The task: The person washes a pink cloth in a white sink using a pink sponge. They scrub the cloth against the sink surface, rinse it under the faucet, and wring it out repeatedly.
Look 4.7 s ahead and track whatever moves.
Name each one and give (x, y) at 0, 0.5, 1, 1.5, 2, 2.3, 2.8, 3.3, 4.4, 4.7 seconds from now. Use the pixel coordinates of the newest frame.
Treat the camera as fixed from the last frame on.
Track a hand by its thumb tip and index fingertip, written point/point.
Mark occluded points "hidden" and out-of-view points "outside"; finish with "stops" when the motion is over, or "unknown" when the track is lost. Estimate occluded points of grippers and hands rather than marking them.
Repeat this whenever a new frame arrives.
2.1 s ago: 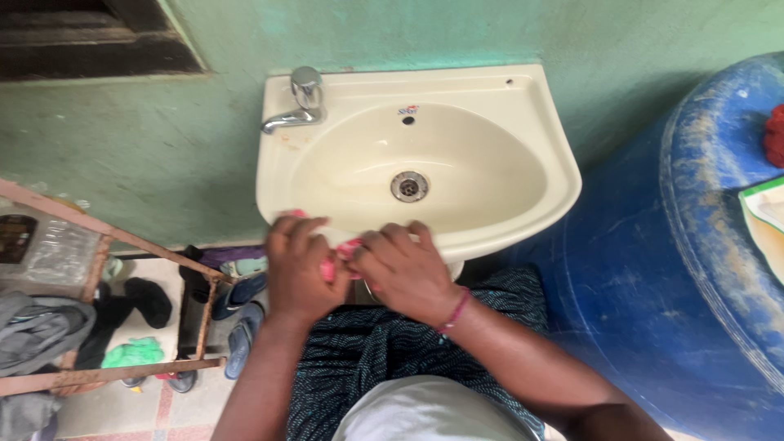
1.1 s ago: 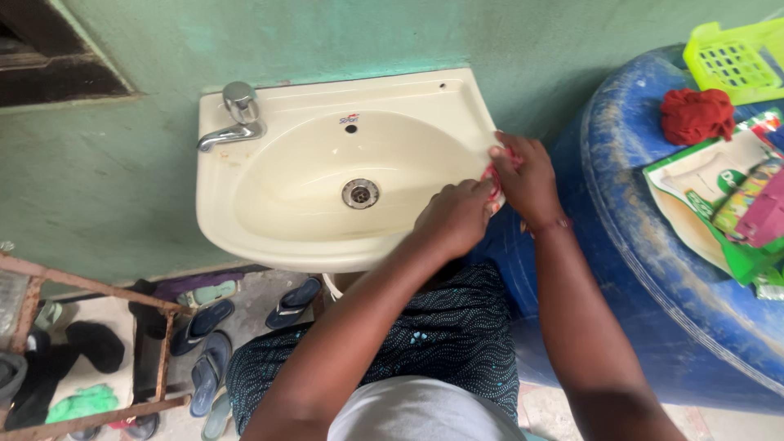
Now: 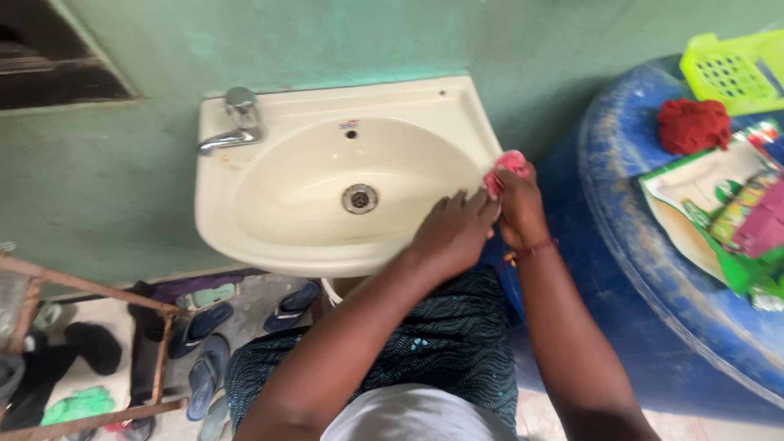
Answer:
pink cloth: (503, 173) (349, 269) (220, 262) (452, 232) (256, 265) (206, 248) (305, 269) (187, 216) (191, 235) (205, 246)
left hand: (491, 228)/(495, 199) (312, 288)/(347, 275) (241, 279)/(206, 235) (460, 263)/(477, 231) (262, 271)/(220, 234) (220, 245)/(153, 224) (316, 276)/(271, 248) (179, 181)/(212, 173) (206, 224)/(192, 194) (245, 268)/(256, 241)
right hand: (510, 166)/(528, 152) (375, 277)/(385, 232) (276, 283)/(243, 247) (469, 246)/(472, 219) (272, 285)/(239, 237) (241, 275)/(212, 228) (334, 282)/(321, 233) (182, 264)/(178, 209) (195, 285)/(179, 220) (210, 282)/(184, 260)

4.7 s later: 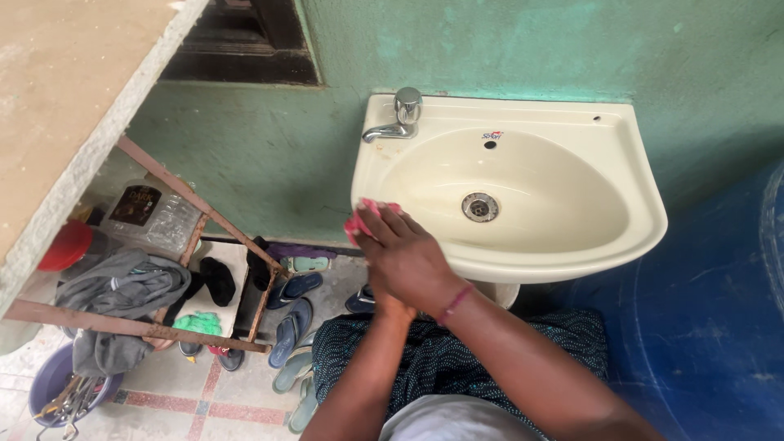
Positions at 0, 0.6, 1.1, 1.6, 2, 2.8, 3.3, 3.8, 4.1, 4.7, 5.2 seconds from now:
pink cloth: (364, 222) (387, 259) (360, 234) (534, 281) (461, 278) (625, 280) (575, 282) (673, 239) (672, 213) (604, 275) (692, 226)
left hand: (383, 250)/(393, 229) (383, 259)/(405, 234) (361, 235)/(381, 215) (519, 288)/(532, 283) (448, 284)/(442, 269) (613, 300)/(601, 244) (561, 290)/(578, 245) (647, 271)/(655, 238) (679, 255)/(687, 234) (572, 292)/(580, 247) (660, 228)/(668, 204)
right hand: (372, 253)/(358, 229) (400, 271)/(398, 247) (383, 250)/(368, 226) (554, 291)/(546, 285) (475, 284)/(488, 269) (595, 291)/(633, 261) (565, 297)/(576, 283) (659, 262)/(676, 247) (680, 231)/(691, 225) (636, 282)/(656, 268) (725, 228)/(737, 217)

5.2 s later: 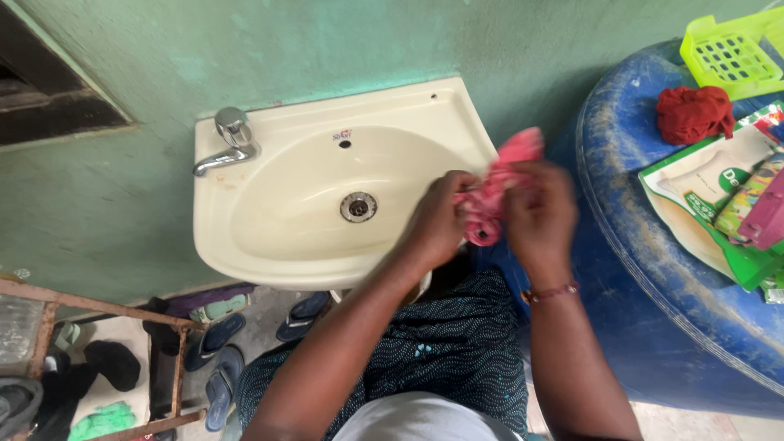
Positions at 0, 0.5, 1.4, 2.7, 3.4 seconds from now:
pink cloth: (496, 190) (478, 188) (470, 143) (416, 132) (405, 63)
left hand: (472, 199)/(472, 175) (467, 247)/(449, 207) (508, 211)/(463, 155) (431, 192)/(411, 144) (312, 148)/(303, 114)
right hand: (520, 185)/(526, 172) (469, 215)/(495, 175) (468, 161)/(474, 168) (420, 154)/(416, 132) (414, 79)/(405, 64)

